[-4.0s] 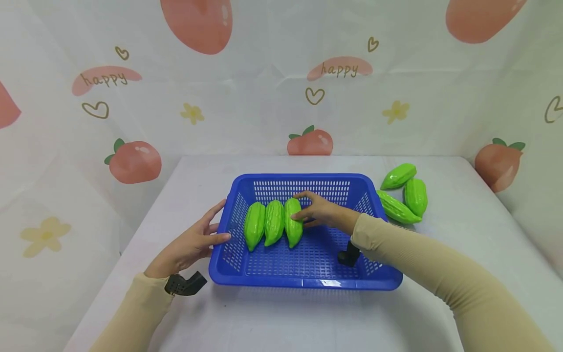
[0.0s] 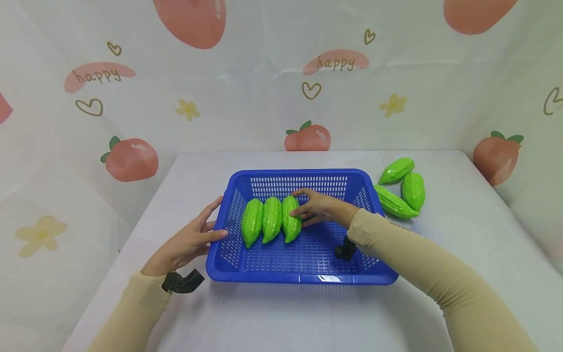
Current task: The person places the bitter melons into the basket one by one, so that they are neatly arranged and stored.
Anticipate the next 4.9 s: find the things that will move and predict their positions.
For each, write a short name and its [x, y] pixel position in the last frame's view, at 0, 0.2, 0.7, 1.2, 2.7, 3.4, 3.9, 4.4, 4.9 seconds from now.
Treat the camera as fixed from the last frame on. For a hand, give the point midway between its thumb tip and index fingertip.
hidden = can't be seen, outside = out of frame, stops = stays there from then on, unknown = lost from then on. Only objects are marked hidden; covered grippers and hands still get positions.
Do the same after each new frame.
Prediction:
right hand: [288, 205] [288, 205] [289, 204] [291, 201] [362, 145] [402, 163] [390, 179] [380, 189] [381, 192]

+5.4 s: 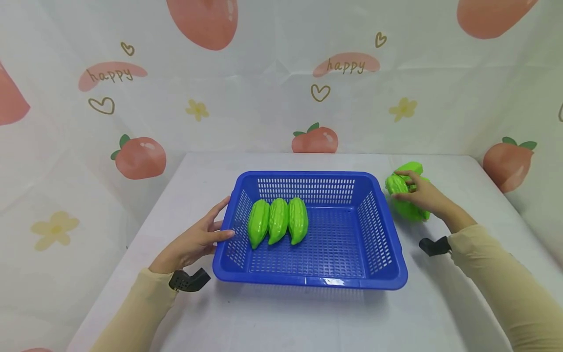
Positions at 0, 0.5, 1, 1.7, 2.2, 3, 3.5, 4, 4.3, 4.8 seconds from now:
green bitter melon: [402, 198] [411, 175] [408, 150] [364, 159] [338, 172] [319, 208] [320, 221] stops
right hand: [394, 183] [407, 151] [410, 130] [367, 136] [339, 152] [316, 192] [314, 206] stops

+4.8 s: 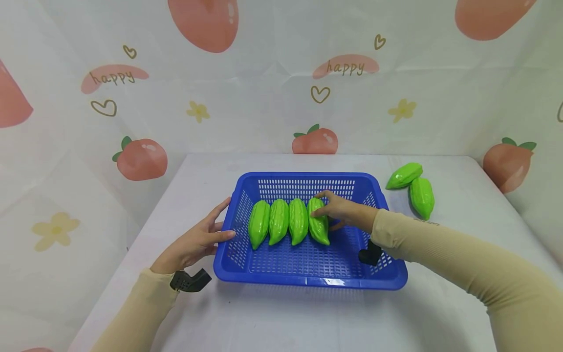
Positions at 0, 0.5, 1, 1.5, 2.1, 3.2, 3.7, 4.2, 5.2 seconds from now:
right hand: [311, 208] [311, 206] [311, 206] [313, 204] [321, 180] [405, 131] [424, 152] [433, 168] [425, 183]

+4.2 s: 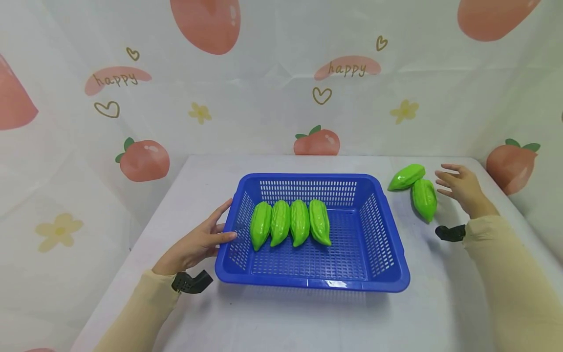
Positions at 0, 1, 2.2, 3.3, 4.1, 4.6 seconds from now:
green bitter melon: [424, 199] [424, 199] [427, 167] [372, 179] [344, 197] [343, 205]
right hand: [436, 169] [428, 185] [437, 153] [382, 165] [345, 184] [340, 190]

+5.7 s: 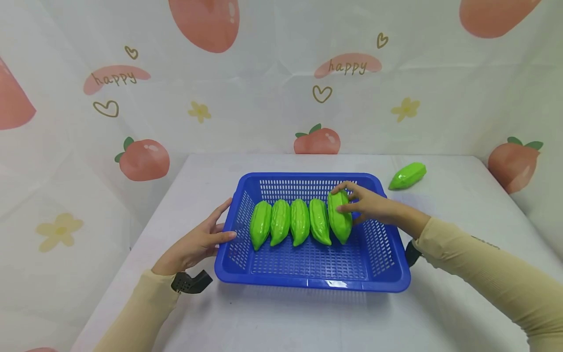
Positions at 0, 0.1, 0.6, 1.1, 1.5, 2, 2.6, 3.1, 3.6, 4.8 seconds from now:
right hand: [333, 203] [333, 204] [331, 207] [332, 208] [333, 211] stops

